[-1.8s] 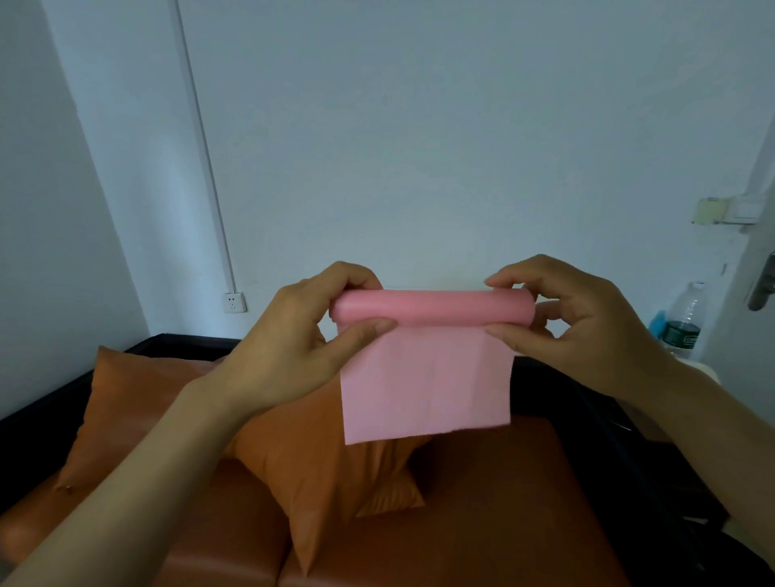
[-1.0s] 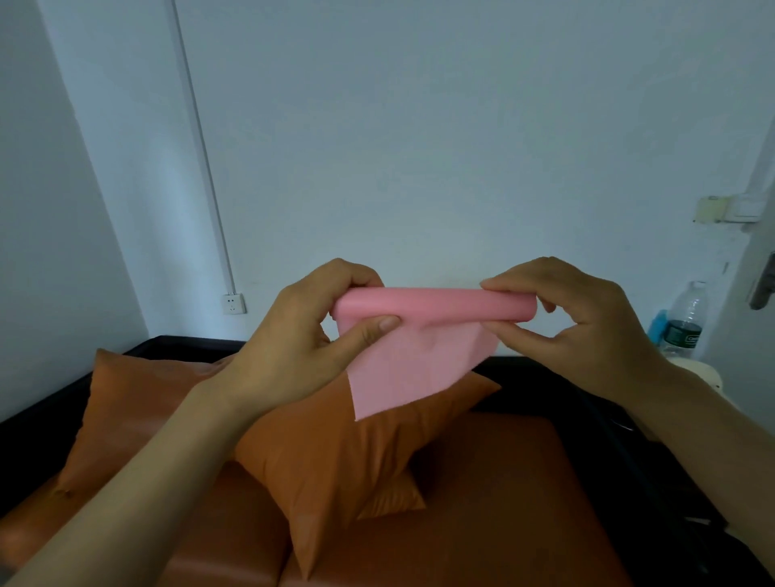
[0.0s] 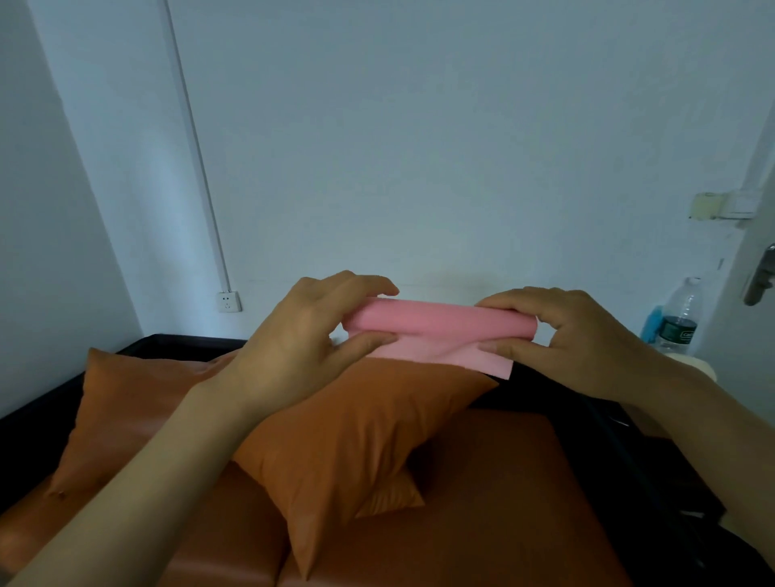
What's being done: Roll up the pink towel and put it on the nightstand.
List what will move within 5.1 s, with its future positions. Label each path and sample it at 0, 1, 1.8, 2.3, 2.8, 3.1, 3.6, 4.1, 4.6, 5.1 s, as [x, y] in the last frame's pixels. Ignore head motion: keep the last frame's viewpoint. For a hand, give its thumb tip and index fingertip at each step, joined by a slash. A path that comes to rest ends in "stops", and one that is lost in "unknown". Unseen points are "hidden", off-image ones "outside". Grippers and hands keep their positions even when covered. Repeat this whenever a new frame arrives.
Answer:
pink towel: [438, 324] [408, 330] [382, 325] [476, 334] [629, 345] [682, 357] [684, 332] [654, 318] [636, 333] [622, 349]
left hand: [394, 329]/[395, 293] [353, 327]/[354, 309] [329, 324]/[341, 303] [409, 330]/[431, 311] [606, 347]/[590, 329] [655, 354]/[640, 340] [663, 331]/[657, 327] [639, 318]/[639, 310] [620, 339]/[625, 329] [598, 362]/[610, 343]
right hand: [478, 341]/[466, 306] [436, 351]/[438, 309] [402, 341]/[401, 317] [498, 346]/[494, 321] [665, 358]/[654, 341] [709, 371]/[703, 352] [712, 332]/[706, 328] [674, 323]/[671, 313] [654, 342]/[651, 332] [639, 363]/[633, 350]

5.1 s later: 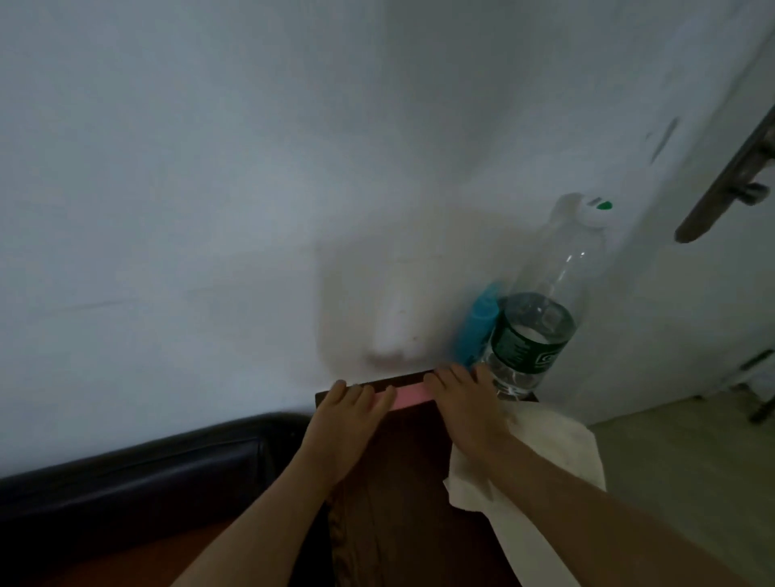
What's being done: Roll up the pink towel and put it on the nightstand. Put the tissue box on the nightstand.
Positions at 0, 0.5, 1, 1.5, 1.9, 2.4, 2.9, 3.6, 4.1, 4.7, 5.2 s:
pink towel: [411, 395] [402, 379] [403, 378] [404, 378] [399, 377] [399, 377] [399, 377] [399, 377] hidden hidden hidden
left hand: [353, 446]/[381, 391] [363, 405]/[379, 372] [373, 406]/[383, 372] [368, 416]/[379, 383] [358, 426]/[365, 384] [280, 517]/[280, 456] outside unknown
right hand: [448, 424]/[437, 393] [434, 400]/[427, 375] [431, 401]/[424, 375] [434, 404]/[427, 377] [425, 419]/[422, 388] [362, 471]/[363, 427] outside unknown

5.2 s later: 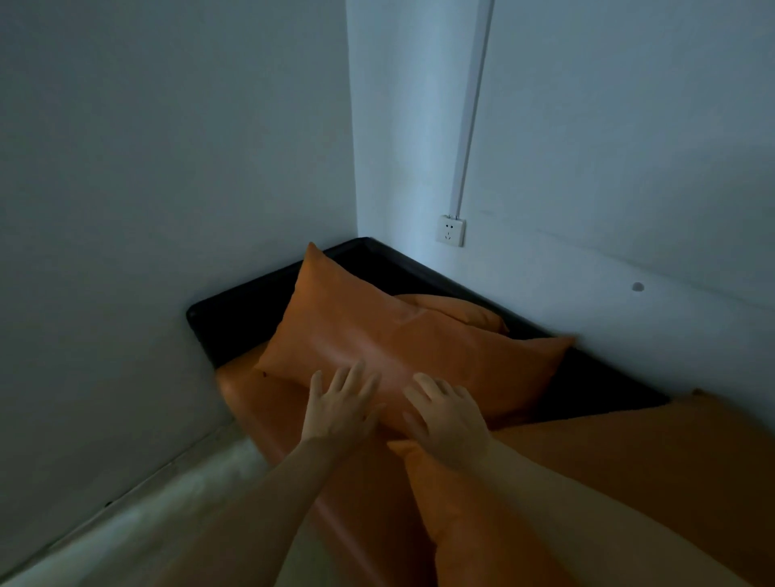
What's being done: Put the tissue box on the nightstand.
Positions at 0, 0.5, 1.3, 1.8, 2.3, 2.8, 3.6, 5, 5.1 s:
left hand: [376, 417]/[368, 384] [315, 354]/[312, 332] [342, 265]/[339, 263] [352, 246]/[357, 234] [358, 274]/[366, 257] [350, 312]/[366, 287] [354, 314]/[364, 289] [354, 302]/[362, 295] [356, 302]/[362, 298]
right hand: [407, 410]/[410, 395] [341, 343]/[349, 335] [356, 272]/[360, 271] [366, 262]/[372, 261] [367, 276]/[369, 266] [358, 309]/[370, 290] [359, 316]/[368, 296] [368, 298]/[367, 296] [368, 300]/[367, 299]

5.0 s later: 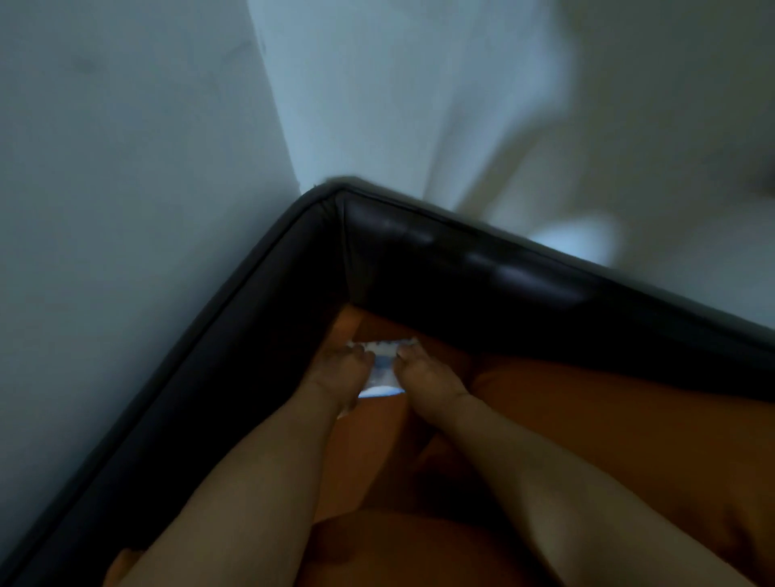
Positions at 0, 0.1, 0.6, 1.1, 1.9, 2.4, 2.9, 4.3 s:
left hand: [361, 382]/[370, 346] [368, 381]/[373, 353] [376, 403]/[372, 348] [373, 386]/[372, 329] outside unknown
right hand: [403, 371]/[389, 352] [404, 374]/[392, 359] [386, 400]/[381, 353] [381, 383]/[380, 333] outside unknown

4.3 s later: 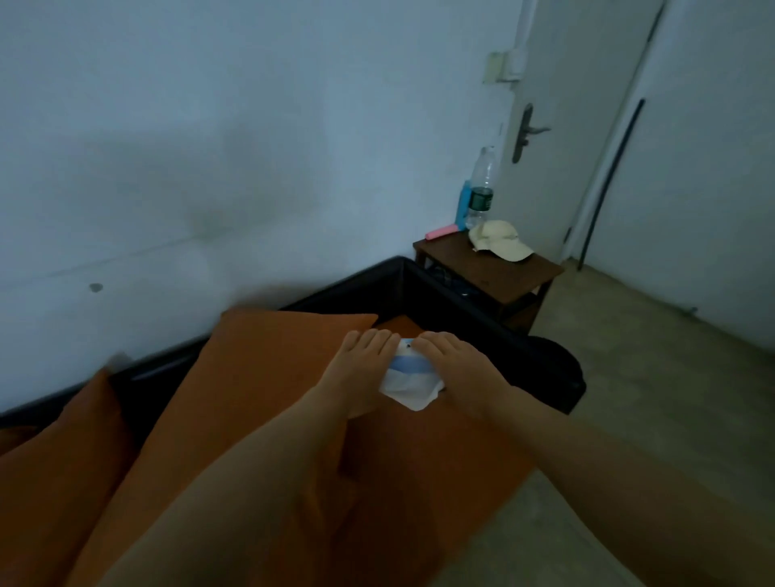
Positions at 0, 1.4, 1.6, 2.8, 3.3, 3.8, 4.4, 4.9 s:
white and blue tissue pack: [411, 373] [523, 240] [508, 233] [455, 229] stops
left hand: [391, 381]/[400, 327] [519, 253]/[512, 221] [506, 244]/[498, 216] [459, 234]/[444, 222] [462, 236]/[447, 232] [453, 239]/[443, 242] [452, 233]/[442, 224] [458, 222]/[445, 213]
right hand: [427, 385]/[412, 333] [526, 246]/[520, 224] [511, 241]/[504, 219] [456, 234]/[447, 225] [458, 232]/[447, 228] [458, 239]/[449, 233] [457, 242]/[447, 226] [459, 226]/[449, 211]

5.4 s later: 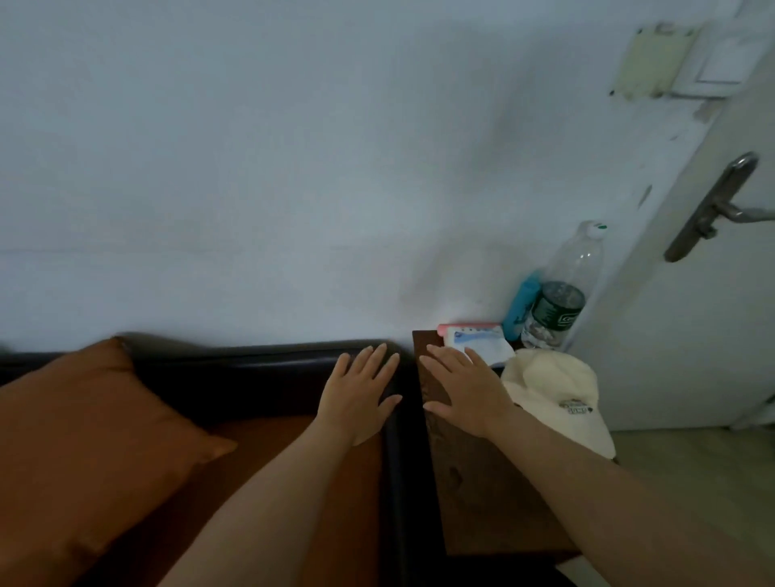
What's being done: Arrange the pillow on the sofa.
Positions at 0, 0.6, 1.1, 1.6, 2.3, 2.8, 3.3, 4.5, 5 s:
large orange pillow: [79, 454] [79, 454] [79, 454] [79, 454] [79, 454] [79, 454] [79, 454] outside outside
left hand: [401, 391]/[396, 347] [158, 542]/[167, 468] outside outside outside outside outside outside outside
right hand: [422, 399]/[419, 351] [218, 536]/[220, 459] outside outside outside outside outside outside outside

